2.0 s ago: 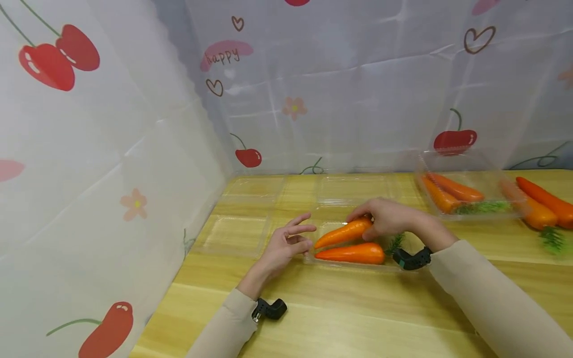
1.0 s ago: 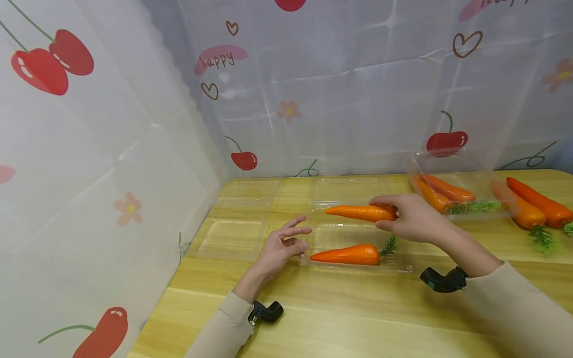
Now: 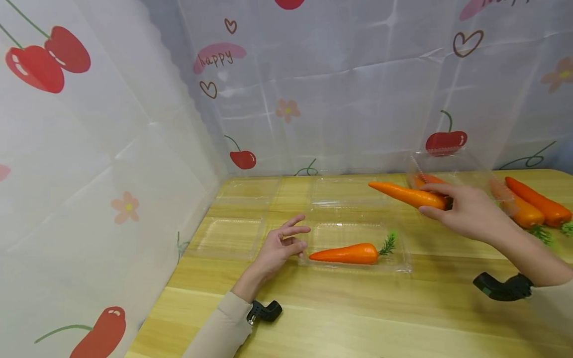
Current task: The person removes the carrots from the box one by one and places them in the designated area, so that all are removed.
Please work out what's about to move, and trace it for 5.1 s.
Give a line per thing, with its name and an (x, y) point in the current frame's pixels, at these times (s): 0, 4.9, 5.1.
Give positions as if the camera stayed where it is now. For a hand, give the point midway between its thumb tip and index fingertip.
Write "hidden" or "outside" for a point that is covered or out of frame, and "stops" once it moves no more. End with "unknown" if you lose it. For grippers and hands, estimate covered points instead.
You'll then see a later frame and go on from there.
right hand: (421, 199) (526, 176) (504, 178)

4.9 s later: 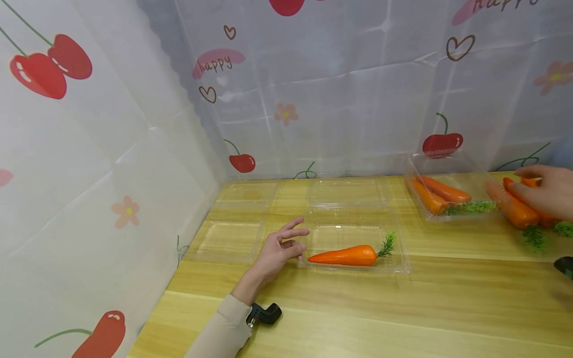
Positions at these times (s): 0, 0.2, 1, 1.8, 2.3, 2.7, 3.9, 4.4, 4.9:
right hand: (520, 176) (499, 179) (424, 203) (378, 224) (366, 226) (354, 232) (353, 257) (355, 258) (353, 248)

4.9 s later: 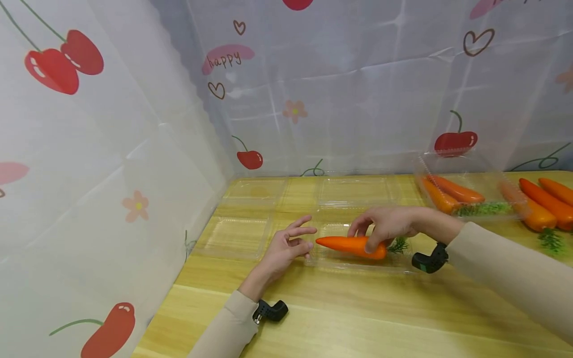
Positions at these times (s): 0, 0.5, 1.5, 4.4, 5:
thick orange carrot with green leaves: (355, 246) (362, 235) (419, 209) outside outside
right hand: (361, 247) (367, 237) (423, 209) (556, 224) (542, 223)

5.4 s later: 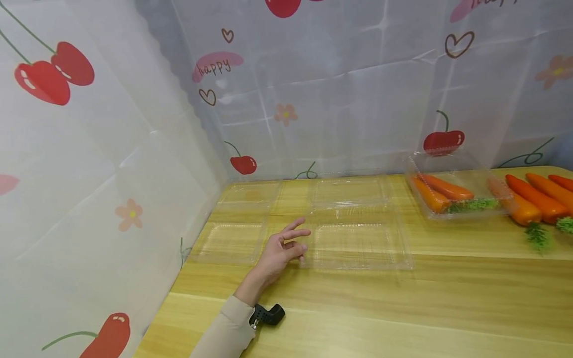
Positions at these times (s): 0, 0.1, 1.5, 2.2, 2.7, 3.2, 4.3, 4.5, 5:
open clear plastic clamshell box: (354, 223) (354, 223) (354, 223) (354, 223) (354, 223) (354, 223) (352, 223) (348, 223) (339, 223)
left hand: (311, 240) (311, 240) (311, 240) (311, 240) (311, 241) (311, 241) (308, 238) (305, 237) (294, 235)

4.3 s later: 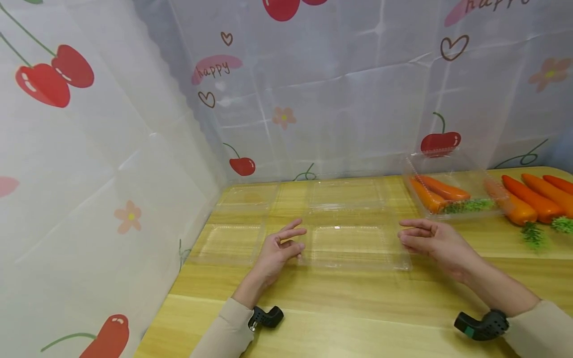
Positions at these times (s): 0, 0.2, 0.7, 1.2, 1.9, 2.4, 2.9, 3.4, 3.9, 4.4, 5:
open clear plastic clamshell box: (350, 224) (347, 224) (337, 224) (321, 223) (307, 223) stops
left hand: (307, 239) (304, 238) (293, 236) (277, 235) (263, 233) (262, 234) (262, 226) (288, 218) (330, 217) (360, 205) (378, 186)
right hand: (400, 230) (399, 230) (386, 230) (371, 229) (352, 229) (347, 228) (347, 227) (360, 232) (383, 237) (405, 235) (432, 226)

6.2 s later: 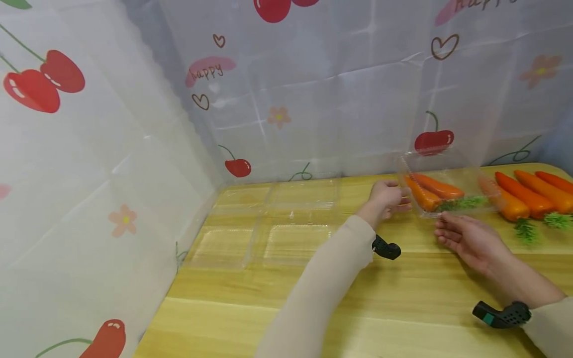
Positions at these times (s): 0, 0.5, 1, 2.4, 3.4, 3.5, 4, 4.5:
closed clear plastic box with two carrots: (448, 185) (448, 185) (444, 187) (432, 205) (431, 211) stops
left hand: (409, 187) (413, 189) (409, 193) (396, 204) (383, 221) (383, 221) (380, 228) (385, 238)
right hand: (442, 214) (441, 215) (436, 217) (451, 240) (481, 245) (482, 246) (489, 243) (490, 225)

